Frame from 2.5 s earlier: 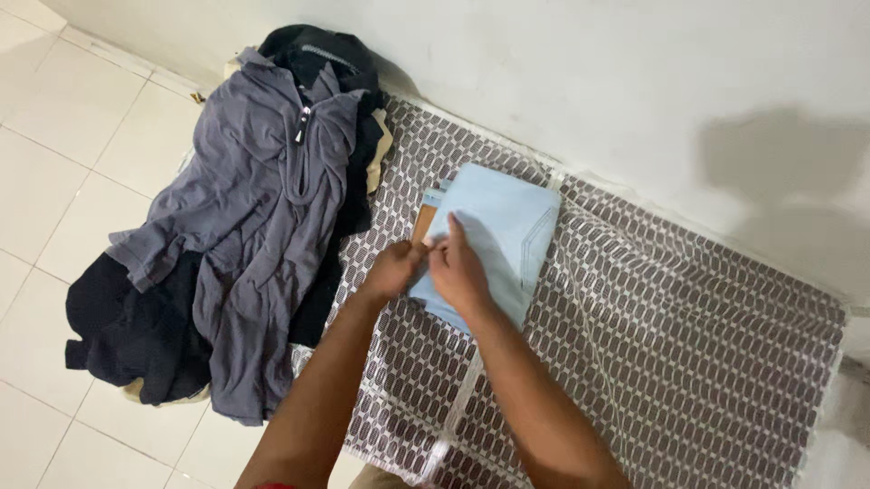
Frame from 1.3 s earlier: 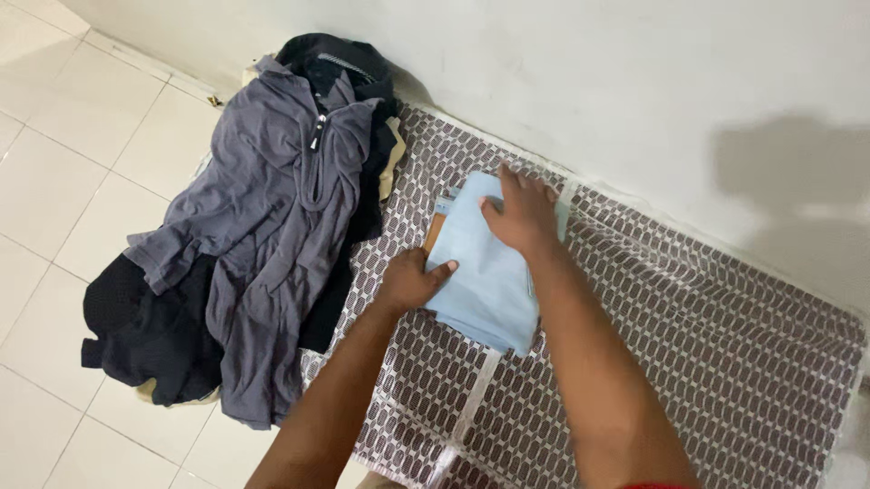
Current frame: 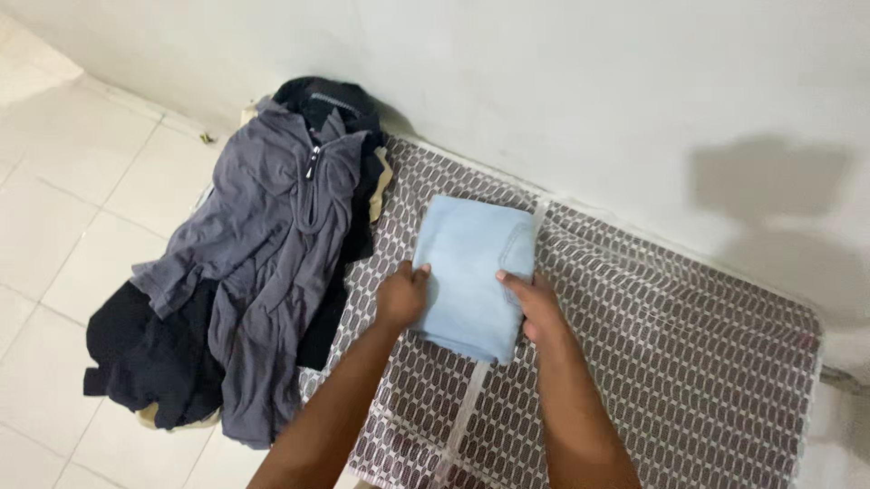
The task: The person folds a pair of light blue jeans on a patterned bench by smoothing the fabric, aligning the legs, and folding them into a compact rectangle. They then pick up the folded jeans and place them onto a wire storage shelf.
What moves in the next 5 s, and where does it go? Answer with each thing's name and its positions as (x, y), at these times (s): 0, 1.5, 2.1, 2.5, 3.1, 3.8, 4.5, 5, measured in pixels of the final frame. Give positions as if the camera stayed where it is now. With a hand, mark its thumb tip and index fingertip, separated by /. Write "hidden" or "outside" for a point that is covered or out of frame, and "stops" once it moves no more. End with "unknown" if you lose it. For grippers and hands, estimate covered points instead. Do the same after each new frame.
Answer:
light blue jeans: (472, 277) outside outside outside outside outside outside outside
left hand: (425, 266)/(415, 279) outside outside outside outside outside outside outside
right hand: (498, 274)/(513, 269) outside outside outside outside outside outside outside

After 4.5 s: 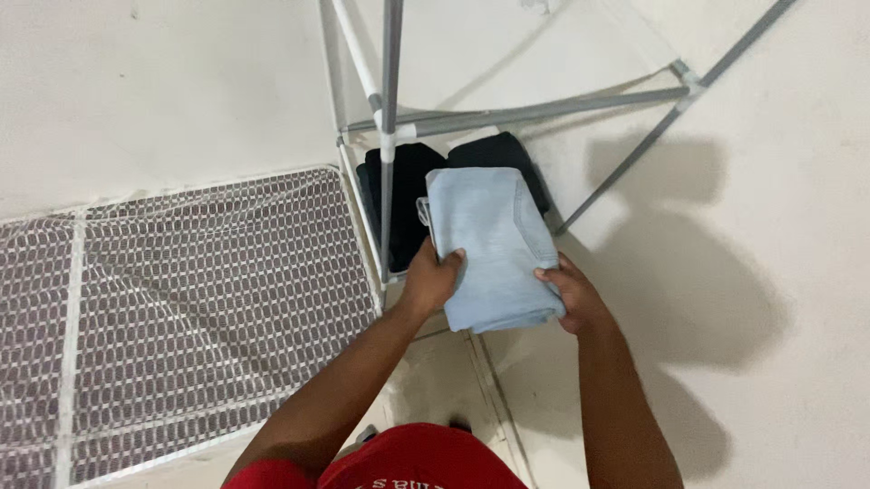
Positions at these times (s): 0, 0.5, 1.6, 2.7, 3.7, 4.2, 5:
light blue jeans: (493, 250) (442, 174) (412, 181) (423, 191) (427, 189) (428, 200) (418, 191)
left hand: (459, 250)/(448, 239) (399, 179)/(385, 171) (441, 215)/(420, 188) (397, 190)/(383, 210) (411, 182)/(386, 148) (415, 196)/(389, 170) (378, 202)/(371, 194)
right hand: (536, 272)/(533, 250) (479, 192)/(476, 180) (435, 207)/(443, 180) (452, 198)/(476, 192) (424, 219)/(437, 181) (427, 232)/(440, 196) (422, 224)/(435, 191)

